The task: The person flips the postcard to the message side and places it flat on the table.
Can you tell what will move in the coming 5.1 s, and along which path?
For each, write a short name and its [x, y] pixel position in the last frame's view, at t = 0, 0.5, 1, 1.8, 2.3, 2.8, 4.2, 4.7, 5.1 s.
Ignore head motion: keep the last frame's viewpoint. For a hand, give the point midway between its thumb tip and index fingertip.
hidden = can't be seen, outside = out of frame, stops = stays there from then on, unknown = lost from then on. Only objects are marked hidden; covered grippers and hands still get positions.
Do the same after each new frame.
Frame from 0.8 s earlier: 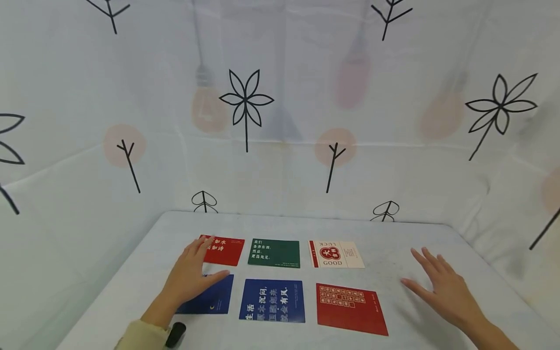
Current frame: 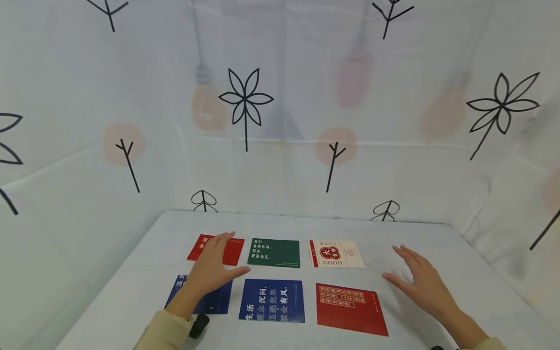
left hand: [249, 251] [265, 251] [278, 248] [296, 248] [310, 246] [320, 244] [321, 252] [322, 249] [317, 240]
right hand: [398, 263] [389, 260] [382, 255] [365, 248] [360, 244] [358, 245] [361, 252] [361, 251] [365, 246]

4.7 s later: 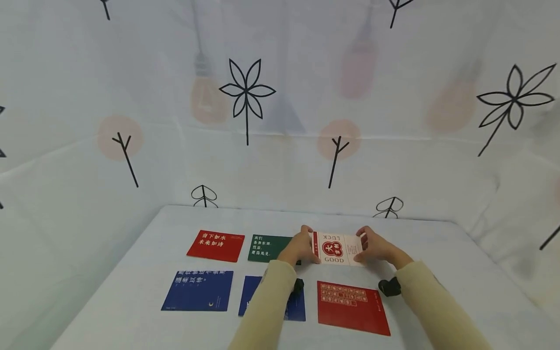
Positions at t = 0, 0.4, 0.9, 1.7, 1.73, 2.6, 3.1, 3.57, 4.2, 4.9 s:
cream and red GOOD LUCK postcard: [337, 249] [337, 244] [340, 240] [342, 238] [342, 238] [341, 241] [341, 241] [342, 243] [341, 247] [341, 252]
left hand: [324, 247] [318, 237] [321, 239] [322, 238] [322, 238] [322, 238] [322, 238] [322, 241] [323, 248] [324, 253]
right hand: [364, 249] [368, 244] [374, 245] [380, 238] [380, 238] [378, 241] [379, 242] [377, 244] [377, 250] [375, 256]

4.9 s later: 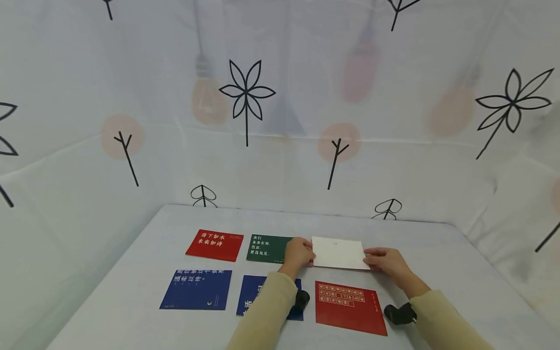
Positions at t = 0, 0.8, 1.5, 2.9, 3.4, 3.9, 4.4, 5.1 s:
left hand: [322, 254] [321, 256] [324, 254] [330, 267] [330, 276] [329, 287] [328, 296] [325, 298]
right hand: [373, 257] [374, 260] [375, 258] [377, 270] [378, 283] [378, 295] [381, 305] [383, 304]

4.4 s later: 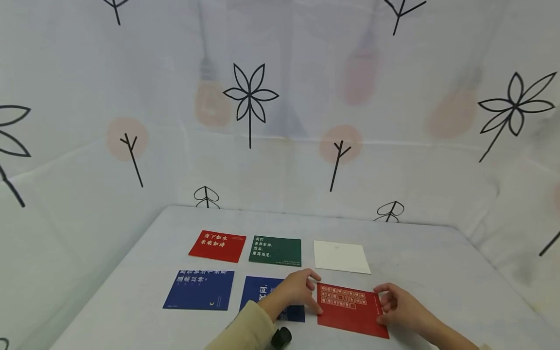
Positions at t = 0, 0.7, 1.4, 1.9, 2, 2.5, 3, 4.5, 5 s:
red postcard with boxed characters: [351, 309] [351, 309] [350, 300] [350, 293] [349, 292] [351, 283] [352, 284] [350, 296] [349, 300]
left hand: [329, 298] [327, 299] [327, 289] [327, 291] [327, 290] [328, 286] [327, 285] [326, 289] [325, 292]
right hand: [383, 307] [385, 307] [385, 300] [386, 295] [387, 293] [391, 285] [393, 287] [387, 296] [386, 301]

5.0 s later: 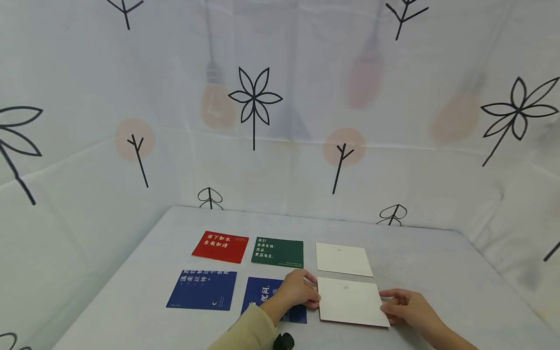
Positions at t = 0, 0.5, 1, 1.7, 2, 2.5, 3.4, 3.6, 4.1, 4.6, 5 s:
left hand: [327, 294] [328, 296] [328, 296] [328, 291] [324, 286] [314, 277] [287, 265] [282, 262] [273, 259] [268, 254] [264, 250]
right hand: [388, 304] [389, 306] [389, 307] [387, 301] [382, 295] [370, 286] [347, 276] [341, 275] [332, 272] [322, 265] [316, 258]

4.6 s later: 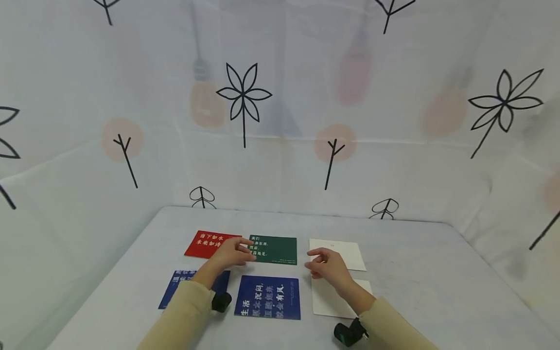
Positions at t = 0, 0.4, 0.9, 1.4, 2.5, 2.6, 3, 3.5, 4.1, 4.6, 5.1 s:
green postcard with white text: [272, 250] [272, 250] [272, 250] [271, 249] [272, 249] [271, 249] [271, 248] [271, 246] [272, 243] [271, 240] [270, 237]
left hand: [261, 252] [257, 248] [259, 245] [258, 246] [257, 247] [257, 247] [256, 247] [257, 243] [255, 244] [254, 240] [250, 238]
right hand: [315, 261] [309, 255] [305, 251] [300, 247] [301, 248] [301, 248] [301, 247] [303, 245] [304, 245] [305, 243] [306, 240]

